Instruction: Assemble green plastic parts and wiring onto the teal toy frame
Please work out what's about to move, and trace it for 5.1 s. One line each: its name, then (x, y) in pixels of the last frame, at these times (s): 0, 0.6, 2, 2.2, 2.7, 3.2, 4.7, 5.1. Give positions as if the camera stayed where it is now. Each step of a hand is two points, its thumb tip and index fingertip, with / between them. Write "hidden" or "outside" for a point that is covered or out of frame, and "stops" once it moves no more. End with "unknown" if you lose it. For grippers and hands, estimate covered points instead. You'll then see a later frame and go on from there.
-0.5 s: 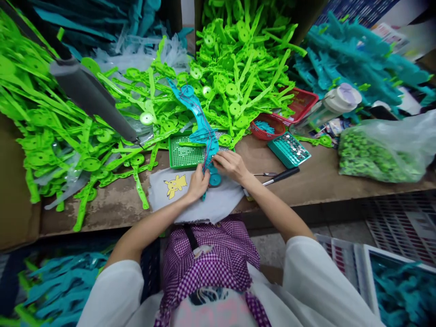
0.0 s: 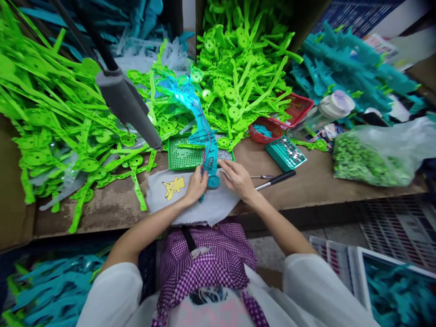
teal toy bow frame: (205, 134) (205, 134) (242, 189) (234, 193) (204, 184) (207, 184) (210, 184) (214, 181)
thin wire with LEDs: (206, 148) (206, 143) (219, 174) (209, 184) (180, 183) (187, 182) (192, 182) (204, 180)
left hand: (206, 171)/(206, 172) (207, 171)/(206, 173) (177, 194)/(177, 187) (152, 181)/(156, 174) (157, 197)/(157, 192) (157, 196)/(158, 191) (157, 197)/(153, 194) (225, 203)/(224, 194)
right hand: (222, 172)/(215, 162) (233, 178)/(234, 166) (261, 206)/(252, 196) (253, 204)/(242, 195) (222, 178)/(218, 172) (242, 182)/(239, 181) (241, 179)/(244, 180) (224, 177)/(225, 187)

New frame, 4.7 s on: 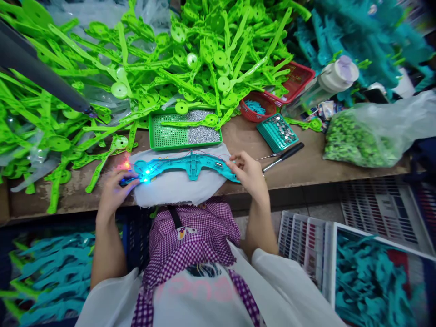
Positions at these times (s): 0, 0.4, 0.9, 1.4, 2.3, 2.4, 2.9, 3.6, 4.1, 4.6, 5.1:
thin wire with LEDs: (174, 163) (185, 160) (206, 165) (226, 157) (186, 156) (187, 157) (182, 156) (177, 152) (219, 152) (221, 160) (189, 160)
left hand: (139, 178)/(135, 176) (207, 183)/(205, 175) (213, 168)/(212, 168) (230, 156)/(228, 155) (148, 170)/(149, 165) (139, 175)/(140, 168) (141, 159)/(143, 157) (168, 167)/(169, 158) (167, 165)/(169, 158) (168, 168)/(167, 166) (167, 170)/(164, 171)
right hand: (224, 159)/(228, 160) (206, 157)/(209, 167) (214, 167)/(209, 167) (226, 159)/(228, 158) (230, 171)/(229, 171) (231, 172)/(229, 173) (227, 164)/(224, 153) (169, 139)/(170, 152) (288, 135)/(271, 140) (299, 164)/(291, 157) (205, 177)/(202, 155)

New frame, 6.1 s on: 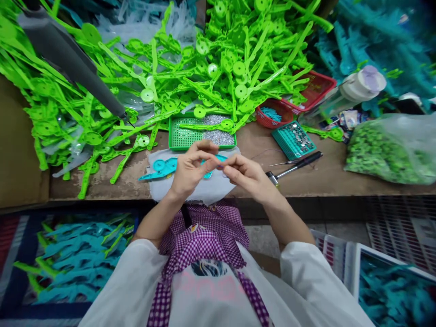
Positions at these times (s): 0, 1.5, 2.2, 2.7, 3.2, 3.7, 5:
thin wire with LEDs: (219, 164) (210, 167) (206, 166) (208, 167) (205, 165) (201, 167) (206, 161)
left hand: (220, 153)/(221, 161) (205, 165)/(208, 162) (204, 166)/(205, 163) (206, 173)/(208, 173) (198, 166)/(198, 168) (188, 169)/(188, 169) (204, 159)/(207, 156)
right hand: (226, 166)/(222, 170) (218, 168)/(219, 174) (213, 169)/(215, 170) (213, 164)/(212, 168) (213, 167)/(212, 170) (215, 169)/(210, 170) (218, 174)/(209, 175)

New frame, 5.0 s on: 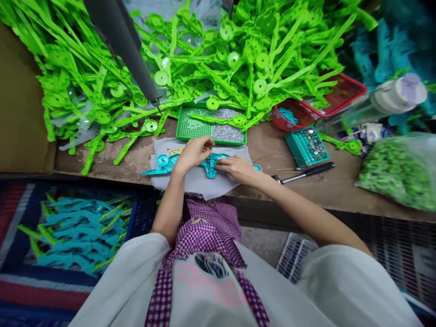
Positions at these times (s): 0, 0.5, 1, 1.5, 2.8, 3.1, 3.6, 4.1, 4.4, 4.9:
thin wire with LEDs: (211, 154) (187, 152) (188, 155) (165, 154) (154, 171) (159, 167) (169, 157) (178, 163) (172, 160) (185, 162)
left hand: (210, 152)/(214, 149) (155, 144)/(148, 140) (160, 147)/(156, 145) (120, 142)/(113, 145) (137, 164)/(134, 168) (140, 162)/(135, 166) (162, 163)/(153, 150) (159, 163)/(161, 162) (125, 158)/(126, 158) (125, 163)/(123, 154)
right hand: (222, 169)/(213, 169) (220, 162)/(216, 159) (230, 164)/(229, 164) (216, 165)/(213, 154) (162, 182)/(158, 173) (168, 167)/(170, 171) (170, 154)/(174, 162) (187, 161)/(190, 166) (184, 159)/(182, 155) (204, 168)/(201, 154)

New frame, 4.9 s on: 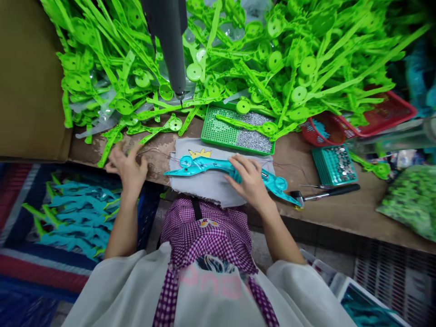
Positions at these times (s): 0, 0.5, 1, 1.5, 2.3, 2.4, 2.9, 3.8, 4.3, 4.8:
teal toy bow frame: (235, 170) (238, 170) (242, 174) (237, 178) stops
thin wire with LEDs: (208, 166) (221, 164) (218, 172) (218, 172) (218, 172) (218, 172) (218, 172) hidden hidden hidden
green plastic arm with disc: hidden hidden hidden hidden hidden hidden hidden (188, 151) (212, 185) (183, 153)
green plastic arm with disc: hidden hidden hidden hidden (144, 156) (144, 156) (144, 156) (144, 156) (151, 160) (141, 140)
left hand: (145, 159)/(142, 150) (217, 156)/(219, 154) (156, 135)/(155, 130) (128, 143)/(123, 137) (124, 153)/(125, 152) (121, 154)/(121, 153) (148, 172)/(146, 169) (199, 177)/(205, 174) (167, 137)/(172, 130) (168, 158)/(171, 149)
right hand: (229, 175)/(228, 160) (230, 177)/(228, 165) (237, 182)/(235, 172) (225, 183)/(220, 180) (225, 191)/(220, 188) (223, 190)/(218, 187) (173, 168)/(167, 159) (197, 163)/(197, 165) (226, 187)/(222, 191) (195, 158)/(191, 158)

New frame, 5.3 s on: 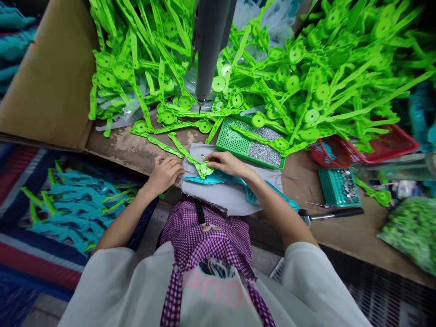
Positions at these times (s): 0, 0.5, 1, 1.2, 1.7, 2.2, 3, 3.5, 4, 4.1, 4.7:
thin wire with LEDs: hidden hidden hidden (207, 183) (209, 184) (209, 184) (198, 180) (190, 162) (194, 151) (195, 151) (196, 153)
left hand: (184, 170)/(185, 171) (202, 213)/(202, 214) (188, 188)/(189, 187) (183, 166)/(183, 166) (197, 167)/(193, 160) (198, 180)/(195, 166) (191, 178)/(194, 176) (190, 159)/(187, 164) (200, 173)/(202, 165) stops
right hand: (206, 165)/(204, 163) (207, 165)/(206, 166) (215, 172)/(212, 162) (211, 186)/(210, 169) (202, 174)/(206, 166) (201, 175)/(205, 170) (202, 174)/(201, 170) (186, 165)/(190, 168) (189, 139)/(191, 143) (190, 140)/(192, 144) (194, 144)/(193, 147)

